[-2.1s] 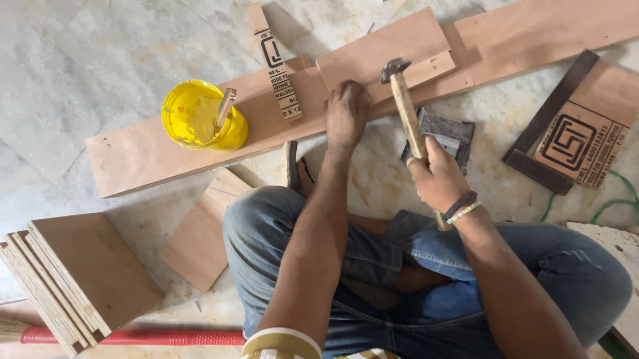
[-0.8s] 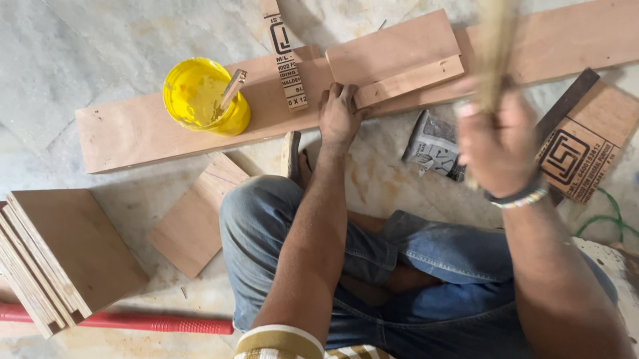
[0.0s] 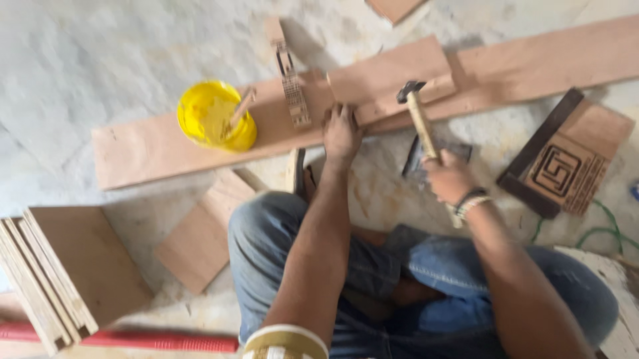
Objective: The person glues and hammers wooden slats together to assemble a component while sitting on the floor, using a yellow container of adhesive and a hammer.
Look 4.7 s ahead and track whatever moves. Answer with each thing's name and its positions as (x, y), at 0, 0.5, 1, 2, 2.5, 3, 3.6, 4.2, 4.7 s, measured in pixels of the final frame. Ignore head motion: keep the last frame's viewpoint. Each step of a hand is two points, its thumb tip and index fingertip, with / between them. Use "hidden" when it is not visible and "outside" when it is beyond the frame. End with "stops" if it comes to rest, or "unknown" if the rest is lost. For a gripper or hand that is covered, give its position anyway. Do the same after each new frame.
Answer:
wooden-handled hammer: (426, 140) (418, 135) (428, 130) (459, 89) (465, 109) (574, 128) (566, 129) (530, 125) (472, 124)
left hand: (364, 123)/(354, 100) (363, 127)/(351, 101) (366, 124)/(351, 100) (361, 123)/(352, 102) (361, 137)/(350, 118) (365, 125)/(340, 99) (413, 183)/(412, 180) (408, 121)/(409, 115) (408, 90)/(408, 88)
right hand: (423, 157)/(427, 164) (417, 153)/(417, 154) (431, 146)/(439, 147) (464, 128)/(474, 131) (465, 141)/(473, 142) (555, 134)/(553, 145) (550, 135)/(542, 141) (512, 145)/(507, 151) (470, 157)/(461, 143)

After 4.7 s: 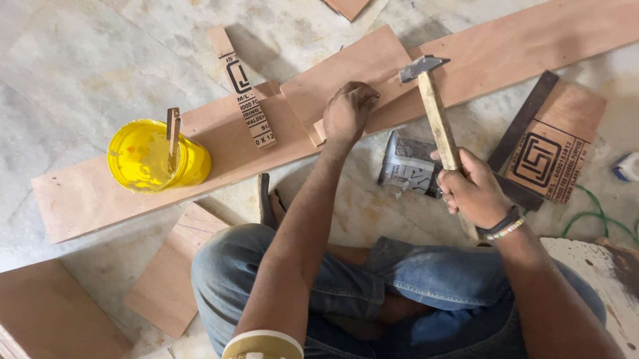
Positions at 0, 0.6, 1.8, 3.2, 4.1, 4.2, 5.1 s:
wooden-handled hammer: (442, 135) (431, 119) (447, 117) (568, 76) (502, 85) (432, 148) (508, 136)
left hand: (371, 98)/(371, 94) (370, 100)/(371, 97) (372, 104)/(363, 91) (364, 106)/(362, 93) (336, 93)/(339, 71) stops
right hand: (443, 173)/(433, 155) (428, 161)/(428, 149) (426, 162)/(425, 146) (497, 102)/(501, 87) (439, 143)/(437, 140) (436, 162)/(434, 159) (428, 163)/(427, 151)

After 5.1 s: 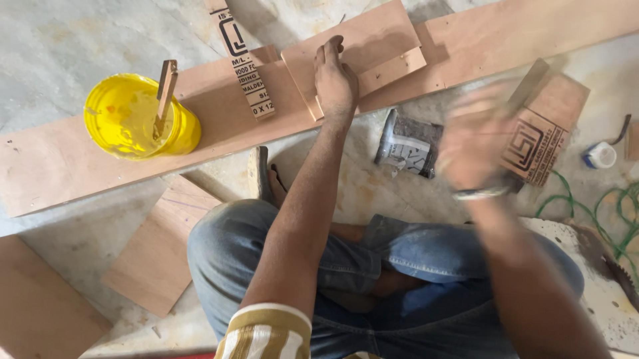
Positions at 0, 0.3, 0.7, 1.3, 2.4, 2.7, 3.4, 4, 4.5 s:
wooden-handled hammer: (504, 115) (626, 73) (471, 64) (508, 40) (489, 121) stops
plywood panel with nailed slat: (353, 58) (353, 58) (353, 58) (353, 58) (439, 76) (418, 74) (382, 82) (354, 85) (369, 82)
plywood slat with black print: (241, 52) (241, 52) (241, 52) (241, 52) (241, 52) (241, 52) (241, 52) (241, 52) (237, 2)
left hand: (336, 65)/(339, 37) (338, 68)/(340, 39) (336, 62)/(334, 35) (351, 65)/(345, 40) (377, 61)/(392, 52) (326, 51)/(364, 29) (314, 35)/(314, 39) (251, 76)/(214, 71) (278, 41)/(232, 28)
right hand: (429, 139)/(428, 127) (516, 104)/(520, 86) (465, 120)/(466, 108) (484, 117)/(483, 109) (456, 124)/(457, 108) (458, 129)/(467, 116) (422, 127)/(430, 109) (405, 128)/(407, 113) (403, 150)/(405, 131)

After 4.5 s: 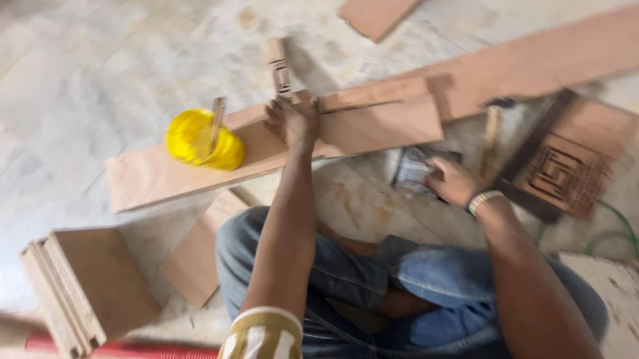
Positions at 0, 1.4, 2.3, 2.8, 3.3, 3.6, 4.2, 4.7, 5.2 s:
yellow glue tub: (204, 141) (204, 141) (204, 141) (204, 141) (204, 141) (217, 147) (376, 156) (404, 155) (394, 161)
wooden glue stick: (216, 125) (216, 125) (216, 125) (216, 125) (216, 125) (237, 132) (393, 158) (443, 159) (418, 190)
plywood slat with black print: (282, 80) hidden (306, 79) stops
plain plywood slat: (255, 113) (353, 72) (374, 154) (381, 142) (399, 147) stops
left hand: (314, 101)/(282, 96) (315, 50)/(299, 50) (364, 165)/(325, 152) (367, 155)/(325, 144) (223, 156)/(130, 153) (248, 171)/(187, 155) (363, 192)/(354, 116) (394, 187)/(381, 119) (378, 181)/(372, 130)
right hand: (425, 181)/(430, 165) (553, 264)/(499, 216) (592, 240)/(543, 199) (582, 218)/(528, 177) (436, 211)/(423, 179) (403, 208)/(391, 188) (424, 221)/(429, 157) (469, 177)/(475, 160) (448, 206)/(444, 205)

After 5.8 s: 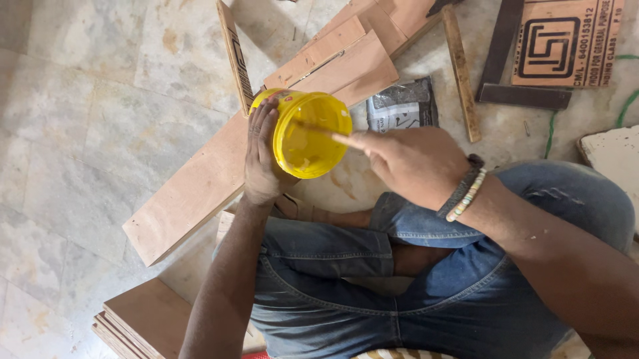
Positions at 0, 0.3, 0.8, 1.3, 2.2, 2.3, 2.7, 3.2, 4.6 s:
yellow glue tub: (305, 133) (302, 130) (283, 112) (184, 125) (199, 143) stops
wooden glue stick: (344, 139) (337, 155) (319, 142) (347, 77) (424, 25) (423, 12) (363, 20) (376, 11) (330, 105)
plain plywood slat: (361, 87) (361, 87) (361, 87) (361, 87) (341, 93) (345, 95) (319, 51) (353, 54) (271, 38)
left hand: (316, 152)/(273, 111) (311, 151)/(271, 113) (303, 135)/(231, 99) (213, 122)/(166, 137) (336, 122)/(304, 100) (339, 117)/(318, 91) (282, 77)/(317, 78) (303, 87)/(340, 95) (238, 77)/(261, 54)
right hand: (372, 154)/(357, 138) (359, 160)/(345, 151) (356, 150)/(342, 150) (383, 122)/(370, 116) (449, 43)/(424, 52) (434, 53)/(422, 62) (397, 81)/(384, 71) (407, 60)/(395, 52) (361, 128)/(356, 107)

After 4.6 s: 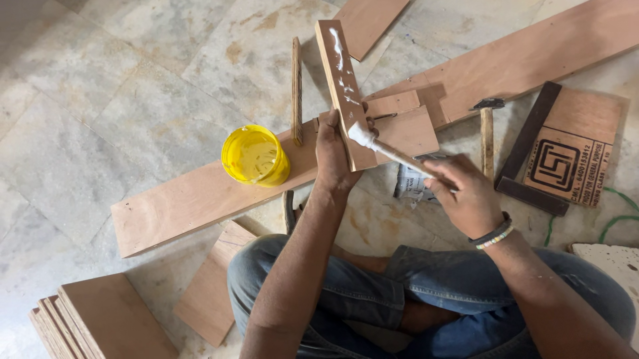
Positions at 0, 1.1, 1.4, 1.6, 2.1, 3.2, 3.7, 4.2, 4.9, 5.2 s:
wooden glue stick: (401, 158) (454, 114) (473, 91) (435, 122) (398, 167) (268, 149) (275, 139) stops
plain plywood slat: (345, 95) (398, 103) (420, 116) (405, 108) (361, 83) (324, 78) (418, 126) (378, 147) stops
left hand: (333, 112)/(358, 102) (376, 124)/(407, 129) (395, 132)/(419, 138) (382, 125)/(410, 130) (335, 108)/(365, 101) (238, 100)/(236, 64) (390, 158)/(383, 120) (374, 161)/(375, 134) (374, 163)/(373, 134) (347, 141)/(324, 133)
right hand: (425, 183)/(426, 165) (472, 147)/(479, 133) (491, 132)/(491, 115) (463, 154)/(464, 139) (430, 184)/(426, 169) (295, 101)/(295, 104) (474, 114)/(488, 86) (423, 147)/(422, 125) (427, 144)/(430, 123) (443, 135)/(444, 128)

